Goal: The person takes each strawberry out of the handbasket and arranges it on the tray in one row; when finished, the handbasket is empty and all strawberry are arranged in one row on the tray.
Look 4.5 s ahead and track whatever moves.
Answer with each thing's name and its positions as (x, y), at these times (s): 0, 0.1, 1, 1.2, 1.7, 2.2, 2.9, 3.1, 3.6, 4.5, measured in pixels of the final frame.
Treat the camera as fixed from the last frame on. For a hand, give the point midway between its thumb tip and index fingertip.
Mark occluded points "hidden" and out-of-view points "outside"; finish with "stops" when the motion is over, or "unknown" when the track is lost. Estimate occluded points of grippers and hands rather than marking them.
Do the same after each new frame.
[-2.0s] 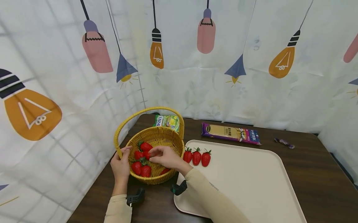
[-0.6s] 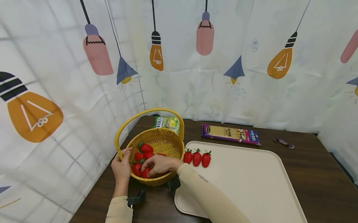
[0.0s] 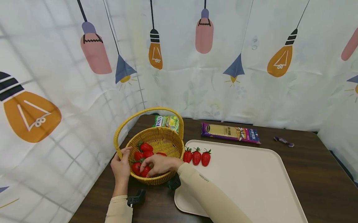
red strawberry: (145, 172) (145, 170) (160, 159) (168, 160) (195, 153) (207, 150) (218, 153) (218, 156) (218, 158) (215, 159)
right hand: (137, 176) (137, 175) (151, 157) (159, 157) (187, 151) (201, 146) (212, 151) (212, 154) (212, 155) (210, 156)

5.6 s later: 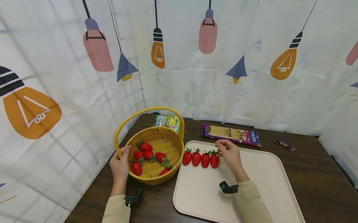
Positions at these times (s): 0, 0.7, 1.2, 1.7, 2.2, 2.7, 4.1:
red strawberry: (161, 157) (161, 157) (161, 157) (161, 157) (161, 157) (159, 158) (152, 157)
right hand: (212, 144) (169, 149) (154, 149) (150, 151) (149, 155) (151, 162) (144, 161)

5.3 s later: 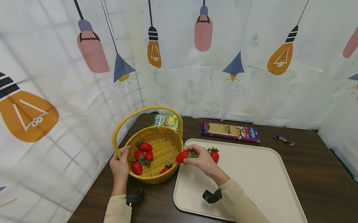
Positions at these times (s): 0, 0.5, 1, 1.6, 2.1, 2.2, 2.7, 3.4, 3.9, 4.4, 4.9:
red strawberry: (182, 157) (198, 153) (215, 147) (230, 150) (230, 157) (229, 159) (228, 159) (224, 161) stops
right hand: (178, 157) (195, 151) (212, 144) (226, 145) (225, 153) (224, 155) (223, 156) (220, 158) (224, 151) (220, 144) (180, 147)

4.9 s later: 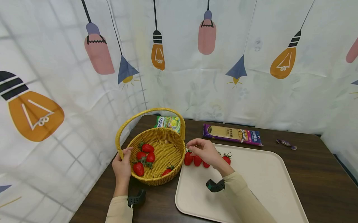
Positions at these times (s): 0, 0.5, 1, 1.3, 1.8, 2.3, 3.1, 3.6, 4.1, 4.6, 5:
red strawberry: (167, 172) (167, 172) (167, 172) (167, 172) (158, 174) (158, 174) (166, 164) (186, 162) (207, 150) (227, 143) (238, 145)
right hand: (183, 149) (155, 155) (151, 165) (152, 170) (152, 177) (150, 178) (160, 165) (179, 164) (202, 149) (224, 139) (236, 140)

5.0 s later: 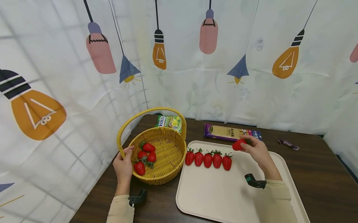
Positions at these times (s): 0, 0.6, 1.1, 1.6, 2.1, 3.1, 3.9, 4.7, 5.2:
red strawberry: (239, 145) (247, 151) (244, 162) (238, 165) stops
right hand: (237, 140) (244, 147) (240, 157) (234, 161) (233, 161) (218, 146) (179, 155) (148, 161) (137, 167)

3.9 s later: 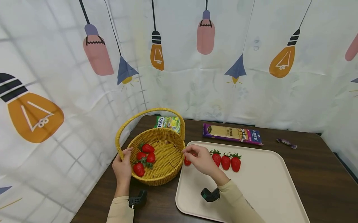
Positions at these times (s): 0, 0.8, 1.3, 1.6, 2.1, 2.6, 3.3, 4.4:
red strawberry: (139, 169) (139, 169) (139, 169) (139, 169) (137, 169) (137, 169) (141, 173) (177, 166)
right hand: (178, 155) (147, 162) (136, 168) (135, 171) (134, 173) (133, 172) (134, 176) (165, 167)

